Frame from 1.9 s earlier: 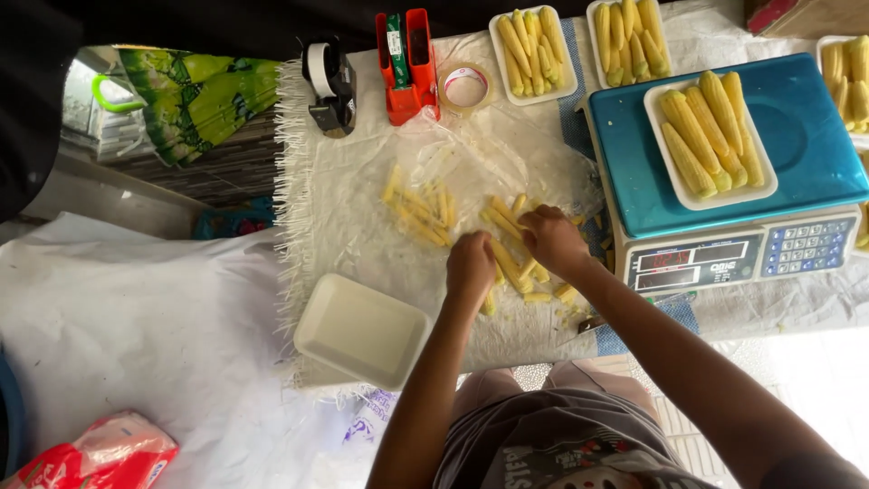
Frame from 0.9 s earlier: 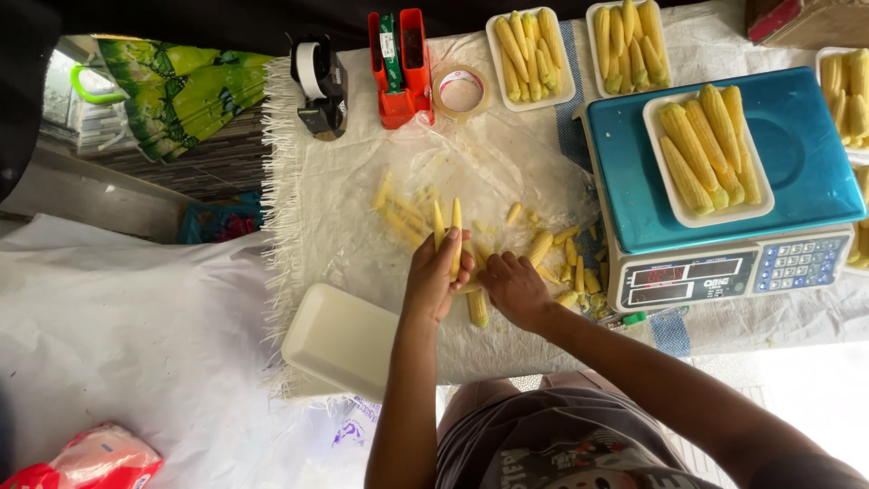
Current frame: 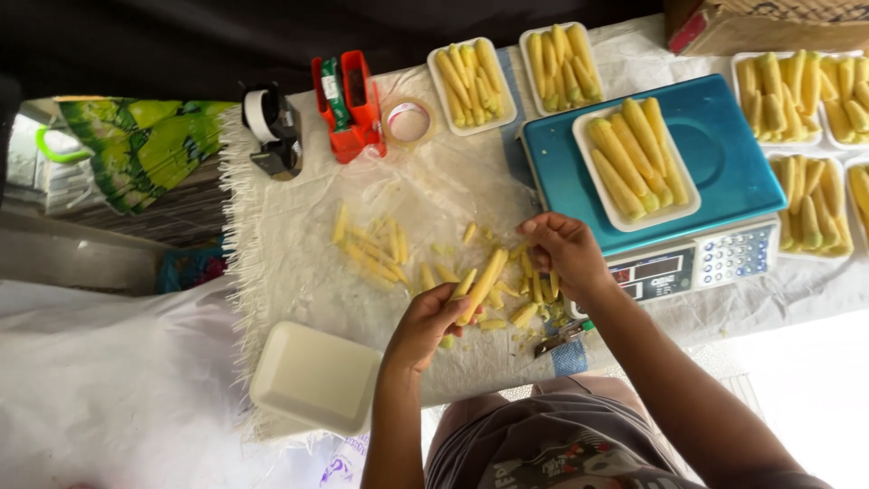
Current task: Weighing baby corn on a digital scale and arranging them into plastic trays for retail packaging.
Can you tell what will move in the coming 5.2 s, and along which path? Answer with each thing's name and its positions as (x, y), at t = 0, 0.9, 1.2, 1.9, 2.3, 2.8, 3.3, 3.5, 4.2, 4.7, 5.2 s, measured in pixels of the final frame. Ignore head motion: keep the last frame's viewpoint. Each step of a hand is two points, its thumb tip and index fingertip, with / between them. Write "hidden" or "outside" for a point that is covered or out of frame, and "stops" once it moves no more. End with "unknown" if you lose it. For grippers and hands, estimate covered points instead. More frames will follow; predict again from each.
slender baby corn: (462, 288) (561, 258) (620, 198) (622, 117) (599, 121) hidden hidden hidden hidden hidden hidden
long baby corn: (482, 284) (654, 235) (660, 199) (645, 175) (643, 176) (643, 171) (640, 172) (644, 171) hidden hidden hidden
left hand: (470, 300)/(478, 293) (566, 253)/(558, 240) (622, 189)/(607, 175) (623, 125)/(625, 109) (596, 130)/(616, 121) (571, 135)/(588, 110) (582, 136)/(582, 131) (567, 120)/(566, 113) (530, 119)/(526, 121) (592, 126)/(574, 127) (594, 131)/(578, 131)
right hand: (527, 226)/(525, 231) (661, 241)/(655, 232) (651, 187)/(660, 171) (642, 184)/(649, 176) (646, 190)/(651, 179) (647, 190)/(653, 177) (648, 192)/(651, 180) (650, 185)/(656, 173) (596, 155)/(595, 152) (599, 232)/(589, 230) (645, 207)/(655, 195)

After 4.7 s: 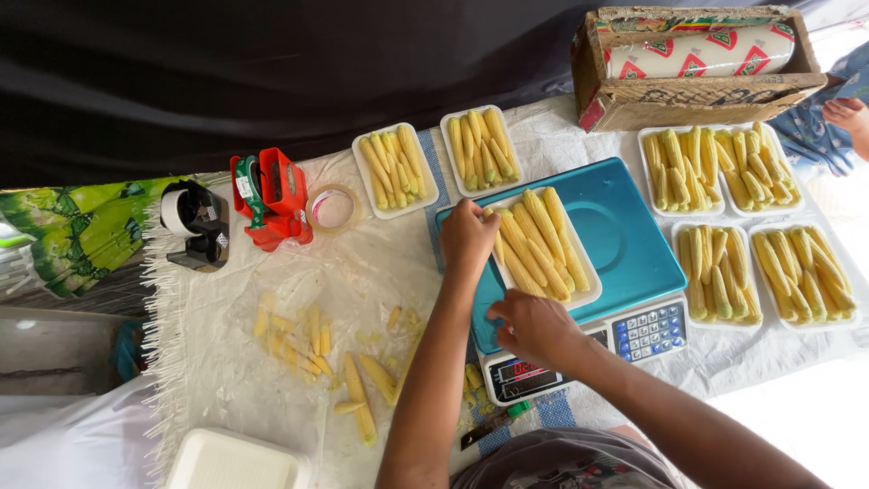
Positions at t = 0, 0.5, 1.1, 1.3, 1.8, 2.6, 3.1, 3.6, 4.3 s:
green-handled utility knife: (494, 422) (494, 422) (494, 422) (494, 422) (498, 419) (522, 422) (530, 426) stops
thin baby corn: hidden hidden hidden (610, 283) (576, 395) (542, 443) (541, 395) (583, 370) (570, 282)
left hand: (497, 216)/(482, 216) (497, 223)/(485, 222) (486, 217)/(477, 221) (473, 238)/(472, 235) (501, 446)/(487, 414) (545, 440)/(543, 464) (512, 401)/(535, 427) (561, 370)/(579, 390) (514, 369)/(530, 386)
right hand: (502, 329)/(496, 323) (552, 296)/(561, 283) (554, 290)/(563, 276) (580, 273)/(577, 271) (582, 390)/(571, 379) (560, 450)/(554, 443) (586, 410)/(582, 411) (596, 384)/(590, 369) (578, 300)/(586, 300)

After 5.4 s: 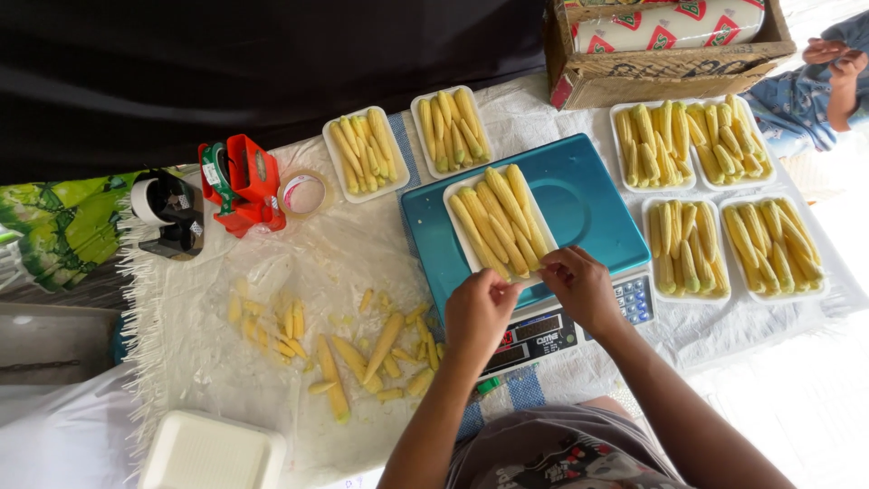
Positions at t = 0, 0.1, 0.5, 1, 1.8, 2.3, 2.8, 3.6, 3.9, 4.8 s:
green-handled utility knife: (485, 387) (485, 387) (485, 387) (485, 387) (433, 421) (392, 448) (372, 457) (375, 421) (401, 380) (436, 408)
tapered baby corn: (511, 250) (511, 250) (515, 242) (532, 286) (400, 427) (363, 467) (337, 487) (340, 478) (338, 447) (503, 229)
left hand: (523, 289)/(505, 293) (536, 286)/(512, 287) (522, 277)/(510, 281) (499, 307)/(487, 286) (371, 417)/(400, 383) (334, 459)/(359, 415) (309, 475)/(335, 433) (321, 457)/(336, 431) (309, 453)/(333, 407) (515, 266)/(532, 266)
right hand: (544, 269)/(543, 263) (550, 272)/(548, 265) (555, 277)/(552, 273) (508, 307)/(498, 283) (471, 407)/(464, 403) outside/(366, 435) outside/(332, 444) (358, 465)/(337, 429) (389, 414)/(368, 364) (459, 392)/(451, 386)

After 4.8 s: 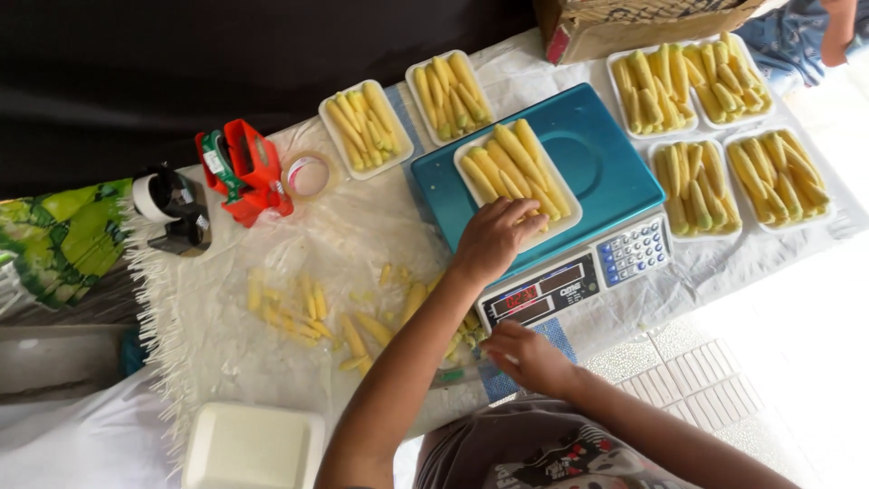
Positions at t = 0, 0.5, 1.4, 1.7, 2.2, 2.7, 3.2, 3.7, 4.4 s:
tapered baby corn: (513, 187) (540, 212) (534, 209) (535, 213) (534, 210) (538, 202) stops
left hand: (531, 221)/(548, 219) (531, 215)/(548, 203) (543, 229)/(532, 201) (519, 212)/(524, 206) (524, 206)/(524, 209) (481, 195)/(476, 192) (249, 330)/(256, 367) (230, 376)/(240, 410) (462, 244)/(456, 230)
right hand: (487, 353)/(478, 349) (563, 224)/(567, 212) (561, 220)/(561, 206) (551, 232)/(549, 231) (560, 228)/(565, 221) (618, 208)/(625, 212) (603, 258)/(613, 262) (533, 304)/(537, 307) (578, 193)/(571, 186)

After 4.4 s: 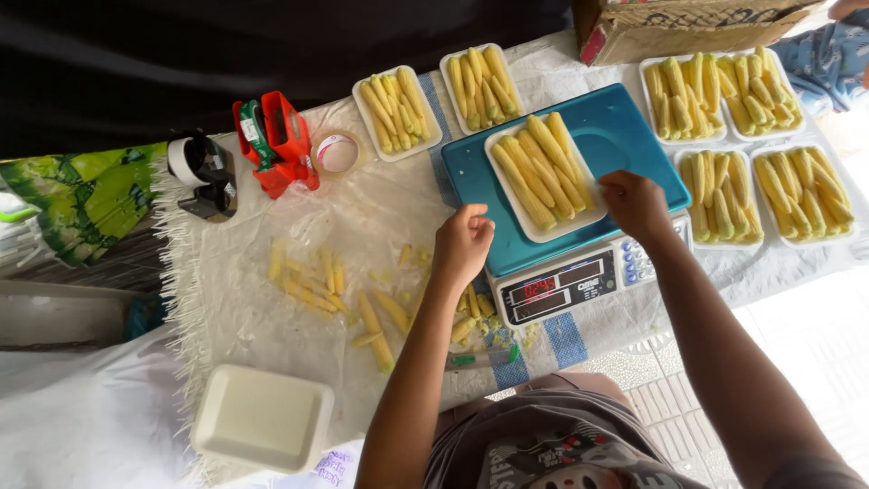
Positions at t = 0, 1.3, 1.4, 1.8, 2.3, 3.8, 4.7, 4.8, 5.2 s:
small thin baby corn piece: hidden hidden (449, 306) (439, 277) (495, 228) (465, 264) (460, 253) (467, 246) (504, 229)
short baby corn piece: hidden hidden hidden hidden hidden (451, 268) (449, 263) (452, 256) (476, 245)
left hand: (492, 224)/(485, 211) (465, 301)/(462, 304) (445, 304)/(434, 291) (421, 300)/(409, 275) (428, 297)/(426, 296) (405, 290)/(404, 255) (436, 283)/(436, 274) (431, 281)/(431, 276) (450, 307)/(453, 305)
right hand: (608, 187)/(601, 180) (523, 368)/(511, 377) (518, 348)/(502, 351) (450, 289)/(440, 273) (490, 243)/(484, 228) (456, 276)/(456, 271) (449, 266)/(448, 246) (458, 257)/(451, 237) (484, 238)/(488, 233)

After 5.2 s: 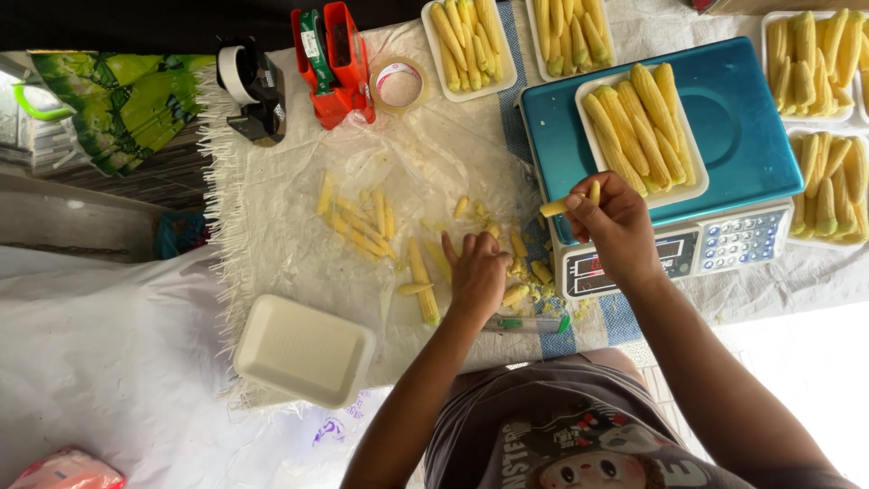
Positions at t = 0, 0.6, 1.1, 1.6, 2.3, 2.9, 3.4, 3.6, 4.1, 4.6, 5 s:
small thin baby corn piece: (595, 193) (586, 211) (561, 219) (553, 251) (573, 253) (567, 288) (582, 297) (619, 260) (662, 187) (687, 81) (712, 111)
short baby corn piece: (558, 206) (554, 226) (534, 238) (523, 254) (511, 274) (528, 310) (557, 304) (590, 265) (637, 199) (651, 90) (678, 113)
tiny baby corn stub: hidden (500, 249) (492, 250) (526, 266) (477, 280) (491, 279) (502, 278) (551, 265) (606, 230) (614, 185) (580, 200)
left hand: (503, 268)/(507, 267) (501, 252)/(499, 243) (497, 250)/(488, 240) (534, 280)/(525, 260) (505, 285)/(499, 271) (509, 318)/(511, 309) (503, 284)/(504, 266) (551, 272)/(550, 256) (608, 239)/(606, 226) (617, 194)/(611, 181) (584, 210)/(579, 195)
right hand: (569, 200)/(574, 194) (565, 225)/(559, 202) (547, 232)/(539, 216) (530, 258)/(524, 249) (555, 267)/(540, 233) (541, 308)/(531, 299) (567, 305)/(557, 295) (596, 268)/(584, 252) (647, 203)/(633, 175) (663, 91)/(658, 79) (686, 116)/(682, 102)

